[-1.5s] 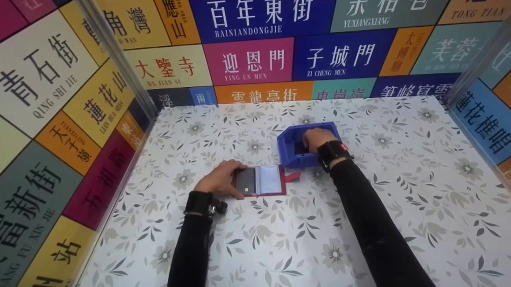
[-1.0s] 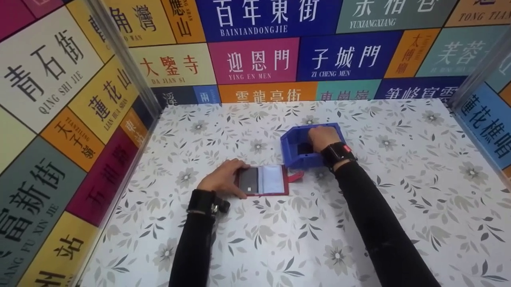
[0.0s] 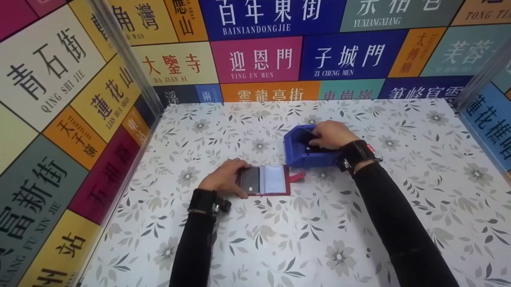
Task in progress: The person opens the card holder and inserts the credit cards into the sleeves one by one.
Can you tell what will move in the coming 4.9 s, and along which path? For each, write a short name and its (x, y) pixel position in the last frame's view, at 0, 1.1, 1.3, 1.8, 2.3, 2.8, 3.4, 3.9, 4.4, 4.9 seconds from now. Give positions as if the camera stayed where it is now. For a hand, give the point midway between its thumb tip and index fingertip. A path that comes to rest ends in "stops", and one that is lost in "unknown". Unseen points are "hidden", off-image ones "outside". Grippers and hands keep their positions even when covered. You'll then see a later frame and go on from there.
black chip credit card: (308, 139) (327, 130) (326, 130) (304, 139) (272, 158) (253, 149) (247, 157) (251, 167) (253, 174) (258, 176)
left hand: (254, 179) (254, 179) (254, 177) (267, 149) (278, 151) (258, 143) (250, 146) (253, 158) (256, 163) (260, 167)
right hand: (318, 142) (332, 118) (333, 118) (313, 123) (280, 142) (276, 166) (281, 176) stops

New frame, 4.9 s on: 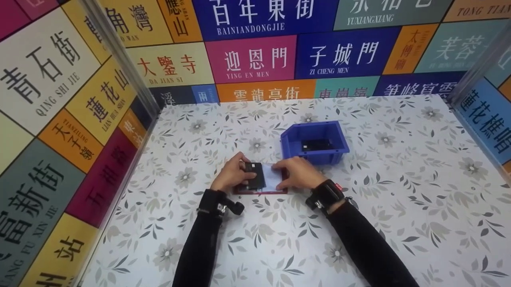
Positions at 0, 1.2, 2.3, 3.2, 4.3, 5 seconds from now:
black chip credit card: (255, 175) (268, 178) (273, 179) (272, 178) (272, 179) (266, 179)
left hand: (258, 166) (270, 166) (271, 175) (263, 177) stops

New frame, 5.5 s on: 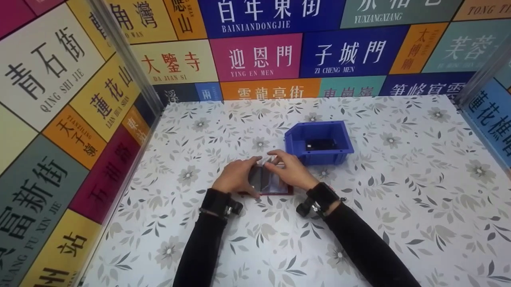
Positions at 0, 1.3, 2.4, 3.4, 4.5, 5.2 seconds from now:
black chip credit card: (320, 144) (311, 145) (311, 145) (321, 131) (331, 118) (333, 119)
right hand: (271, 156) (319, 140) (326, 139) (326, 120) (335, 113) (343, 106)

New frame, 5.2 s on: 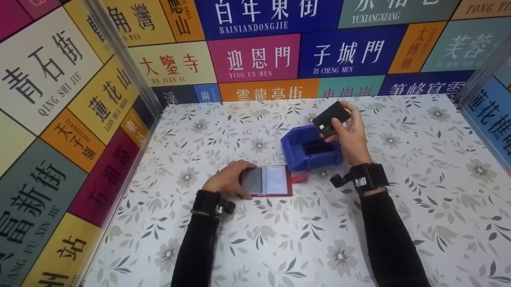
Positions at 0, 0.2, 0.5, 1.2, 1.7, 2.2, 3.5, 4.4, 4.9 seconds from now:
black chip credit card: (331, 120) (333, 119) (304, 133) (270, 167) (268, 179) (263, 179) (252, 181) stops
right hand: (342, 106) (341, 107) (313, 121) (275, 157) (272, 169) (268, 169) (267, 166) (326, 141) (324, 141)

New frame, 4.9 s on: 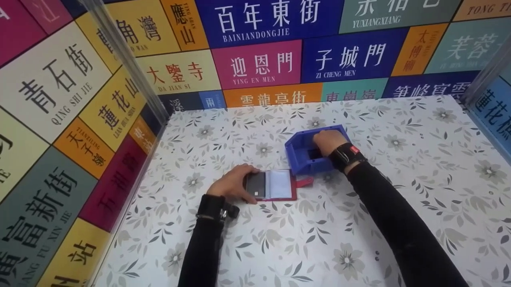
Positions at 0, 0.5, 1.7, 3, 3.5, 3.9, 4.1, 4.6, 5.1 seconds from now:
black chip credit card: (315, 152) (315, 151) (353, 123) (339, 124) (333, 126) (340, 126) (340, 126) (311, 138) (275, 163)
left hand: (262, 183) (262, 183) (262, 183) (262, 183) (262, 183) (262, 183) (262, 183) (269, 171) (274, 158)
right hand: (327, 144) (327, 146) (346, 114) (347, 113) (341, 113) (345, 111) (346, 111) (316, 124) (279, 150)

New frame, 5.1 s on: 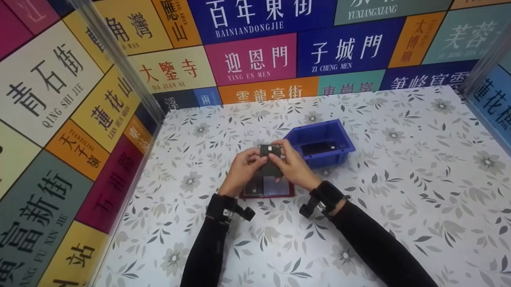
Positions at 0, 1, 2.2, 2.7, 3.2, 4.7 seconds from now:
black chip credit card: (271, 160) (258, 177) (273, 181) (279, 181) (276, 182) hidden
left hand: (271, 154) (258, 170) (274, 173) (279, 175) (268, 175) (260, 179)
right hand: (275, 146) (288, 185) (289, 186) (288, 187) (287, 184) (311, 133)

